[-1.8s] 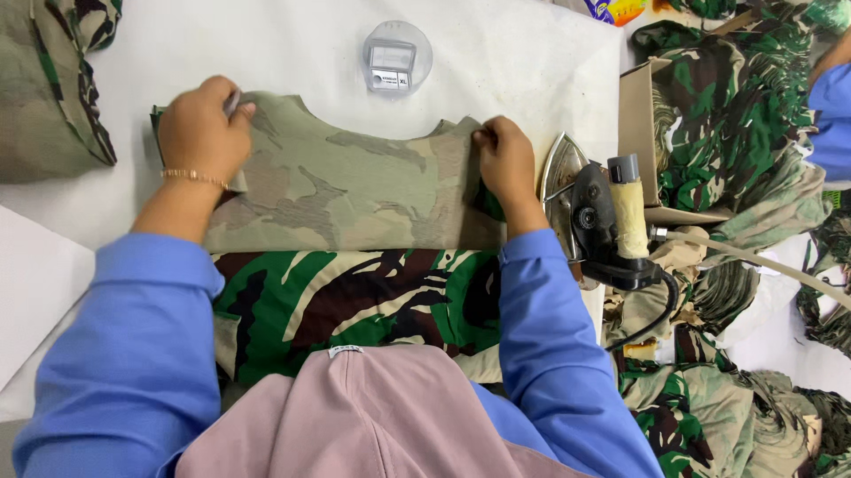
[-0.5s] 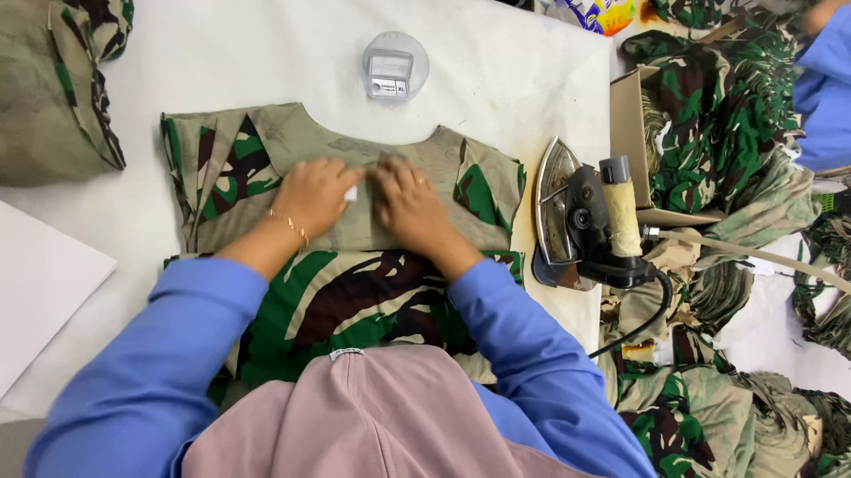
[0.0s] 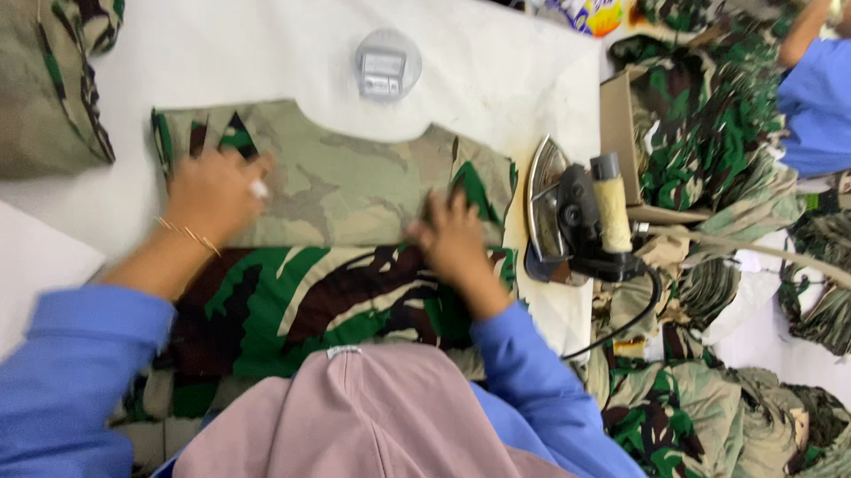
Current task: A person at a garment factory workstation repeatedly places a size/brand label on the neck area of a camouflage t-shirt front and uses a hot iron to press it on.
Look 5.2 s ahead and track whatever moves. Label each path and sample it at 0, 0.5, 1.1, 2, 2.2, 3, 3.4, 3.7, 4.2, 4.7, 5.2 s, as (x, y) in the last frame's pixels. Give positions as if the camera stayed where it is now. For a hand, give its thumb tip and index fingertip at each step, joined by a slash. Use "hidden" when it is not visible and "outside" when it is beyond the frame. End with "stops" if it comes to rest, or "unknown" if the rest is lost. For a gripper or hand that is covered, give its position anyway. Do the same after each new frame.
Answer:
small stack of white size labels: (258, 189) (236, 164) (342, 305) (348, 319) (348, 325) (343, 308) (344, 307) (351, 306) (344, 306) (339, 286) (345, 292)
white XL size label: hidden hidden hidden hidden hidden (360, 311) (367, 310) (368, 308) (369, 308) (371, 276) (367, 274)
left hand: (257, 194)/(260, 166) (225, 161)/(224, 155) (328, 265)/(367, 276) (332, 277)/(383, 279) (347, 282)/(381, 283) (357, 289)/(376, 287) (366, 294)/(383, 293) (368, 300)/(387, 295) (366, 300)/(387, 286) (361, 282)/(366, 248) (357, 282)/(370, 254)
right hand: (412, 230)/(435, 194) (428, 183)/(444, 145) (341, 305)/(346, 284) (360, 310)/(356, 317) (366, 303)/(362, 309) (377, 296)/(368, 296) (380, 293)/(371, 294) (380, 290)/(373, 294) (377, 303)/(388, 305) (358, 308)/(364, 293) (365, 296)/(363, 291)

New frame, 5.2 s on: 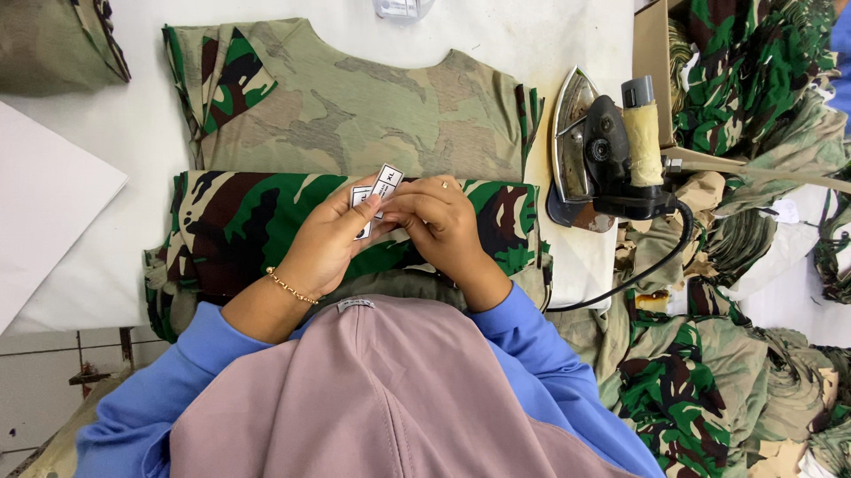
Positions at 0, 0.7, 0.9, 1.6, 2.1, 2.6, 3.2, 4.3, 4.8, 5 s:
steam iron with cream handle: (612, 146) (612, 146) (612, 146) (612, 146) (612, 146) (612, 146) (602, 147) (608, 157) (624, 161) (624, 161)
small stack of white size labels: (362, 210) (360, 220) (357, 220) (321, 104) (360, 100) (359, 105) (171, 154) (251, 216) (249, 111) (352, 257)
white XL size label: (384, 187) (388, 204) (388, 206) (390, 111) (386, 101) stops
left hand: (374, 198)/(387, 173) (372, 199)/(392, 192) (371, 199)/(390, 194) (348, 120)/(343, 104) (372, 113)/(369, 85) (368, 115)/(369, 91) (195, 148)/(179, 146) (261, 219)/(264, 203) (229, 123)/(248, 97) (338, 266)/(353, 257)
right hand: (382, 207)/(381, 202) (397, 195)/(407, 183) (400, 199)/(402, 196) (403, 109)/(404, 103) (393, 111)/(394, 87) (394, 118)/(397, 89) (610, 109)/(624, 112) (613, 103)/(639, 120) (457, 224)/(448, 201) (391, 262)/(401, 252)

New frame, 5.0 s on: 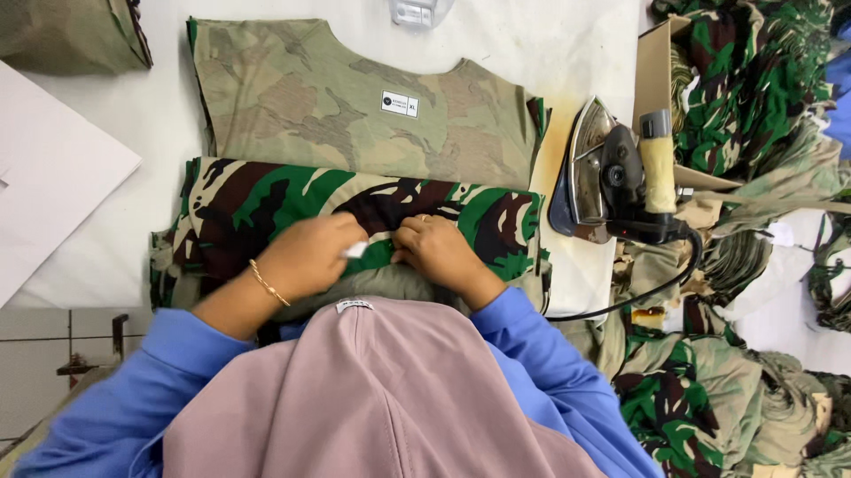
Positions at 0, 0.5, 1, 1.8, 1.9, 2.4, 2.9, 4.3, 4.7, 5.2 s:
camouflage t-shirt panel: (362, 219) (366, 216) (372, 144) (375, 123) (374, 121) (373, 121) (366, 117) stops
small stack of white size labels: (355, 250) (335, 245) (286, 88) (288, 29) (288, 3) (247, 15) (210, 51) hidden hidden (365, 189)
left hand: (341, 258)/(356, 250) (331, 255)/(326, 245) (285, 96)/(279, 90) (294, 33)/(290, 32) (289, 8)/(288, 10) (284, 26)/(250, 16) (211, 62)/(201, 40) (208, 277)/(390, 290) (298, 244)/(420, 205) (357, 160)/(420, 139)
right hand: (393, 259)/(403, 249) (436, 264)/(434, 233) (474, 123)/(474, 119) (480, 71)/(483, 73) (485, 69)/(489, 72) (474, 71)/(471, 61) (389, 120)/(382, 79) (426, 129)/(419, 104) (441, 148)/(436, 125) (426, 183)/(420, 173)

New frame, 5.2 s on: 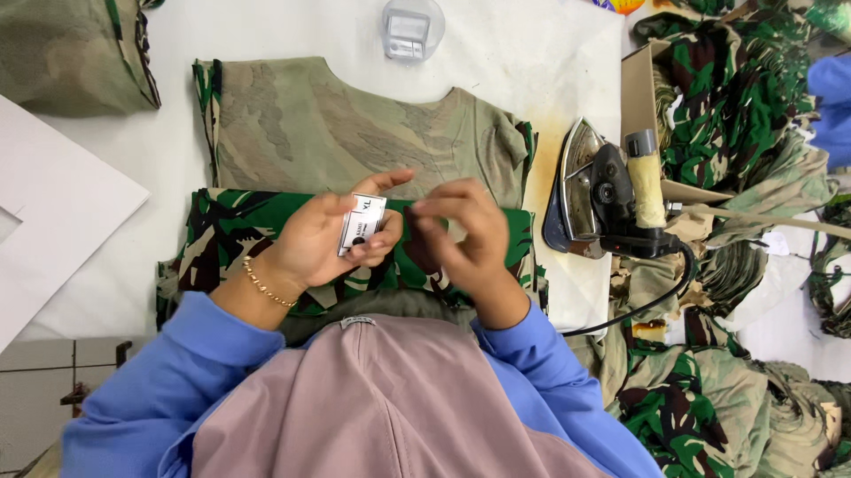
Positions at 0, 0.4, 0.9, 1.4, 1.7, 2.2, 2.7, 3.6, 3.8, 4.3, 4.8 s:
steam iron with cream handle: (616, 194) (616, 194) (616, 194) (616, 194) (616, 194) (616, 194) (507, 145) (613, 193) (612, 193) (619, 191) (619, 191)
small stack of white size labels: (362, 224) (367, 233) (337, 169) (368, 131) (365, 133) (264, 135) (209, 205) (257, 260) (318, 262) (328, 258) (337, 254)
white XL size label: hidden hidden (403, 168) (394, 133) stops
left hand: (353, 199)/(413, 175) (375, 186)/(421, 180) (361, 178)/(354, 170) (378, 146)/(376, 120) (375, 146)/(376, 119) (293, 137)/(287, 108) (236, 196)/(237, 181) (279, 251)/(283, 240) (334, 262)/(336, 255) (348, 267)/(339, 277) (332, 259)/(329, 253)
right hand: (419, 219)/(413, 209) (374, 217)/(378, 210) (415, 165)/(419, 158) (405, 146)/(409, 122) (402, 147)/(407, 123) (603, 142)/(639, 110) (491, 119)/(508, 98) (618, 136)/(641, 148) (631, 137)/(654, 143) (388, 269)/(396, 263) (438, 281)/(433, 250)

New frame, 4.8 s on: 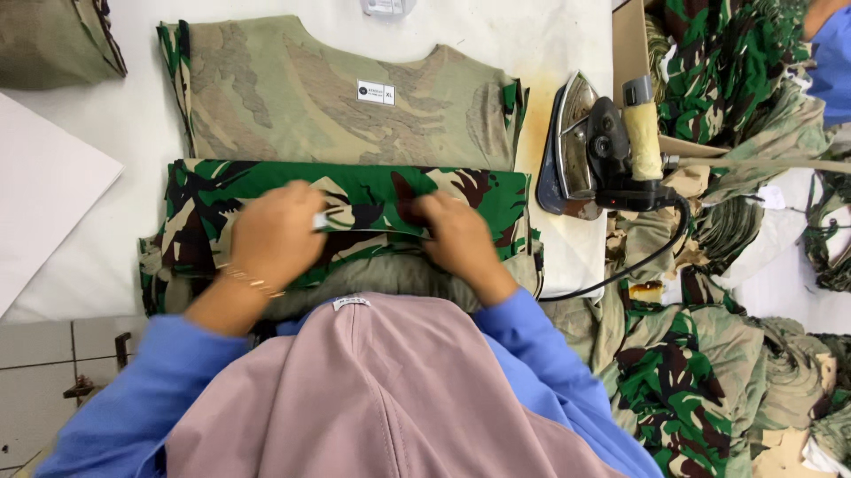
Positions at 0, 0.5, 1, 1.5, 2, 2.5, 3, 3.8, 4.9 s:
camouflage t-shirt panel: (351, 212) (358, 141) (357, 113) (359, 116) (357, 110) (354, 111) (350, 105) stops
small stack of white size labels: (320, 220) (243, 70) (244, 31) outside (322, 92) (258, 98) (329, 104) (316, 145) (314, 109)
left hand: (316, 226)/(311, 219) (241, 77)/(245, 75) (264, 41)/(252, 35) (252, 6)/outside (312, 86)/(314, 85) (266, 112)/(241, 81) (330, 98)/(338, 75) (333, 156)/(335, 138) (337, 125)/(331, 108)
right hand: (427, 246)/(420, 214) (490, 112)/(485, 114) (482, 61)/(480, 64) (468, 62)/(469, 62) (400, 112)/(393, 100) (376, 106)/(363, 64) (376, 146)/(373, 110) (414, 113)/(407, 84) (391, 112)/(393, 106)

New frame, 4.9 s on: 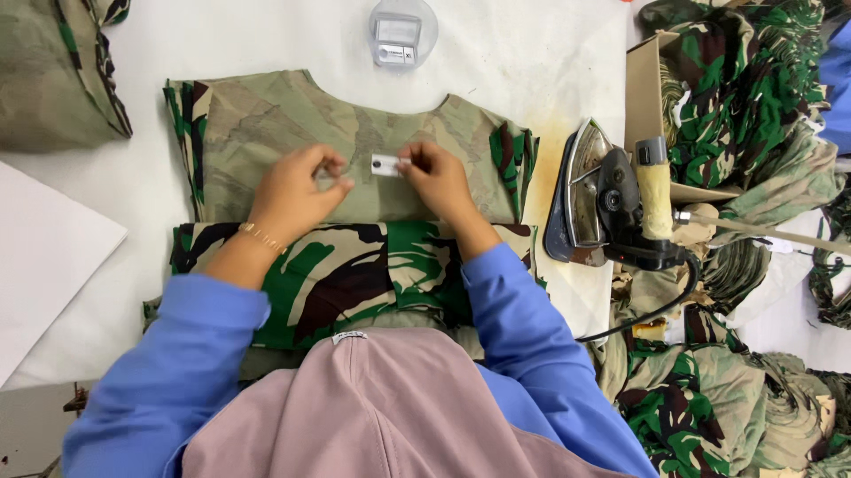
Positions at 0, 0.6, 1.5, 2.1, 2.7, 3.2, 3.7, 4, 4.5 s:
steam iron with cream handle: (621, 198) (621, 198) (621, 198) (621, 198) (621, 198) (621, 198) (625, 200) (589, 198) (399, 132)
small stack of white size labels: (323, 173) hidden hidden hidden (358, 157) (330, 154) (151, 244) (158, 270) hidden
white XL size label: (388, 165) (383, 146) (385, 148) (385, 147) (383, 148) (385, 146) (385, 146) (385, 146) hidden
left hand: (346, 188)/(340, 170) (362, 167)/(365, 130) (369, 172)/(364, 154) (372, 172)/(370, 139) (367, 164)/(367, 139) (351, 163)/(350, 129) (184, 228)/(181, 211) (182, 257)/(182, 242) (297, 240)/(299, 224)
right hand: (400, 166)/(403, 159) (387, 161)/(401, 132) (407, 146)/(412, 134) (399, 162)/(405, 139) (394, 162)/(404, 143) (455, 153)/(468, 139) (636, 171)/(645, 176) (619, 157)/(623, 173) (364, 102)/(408, 99)

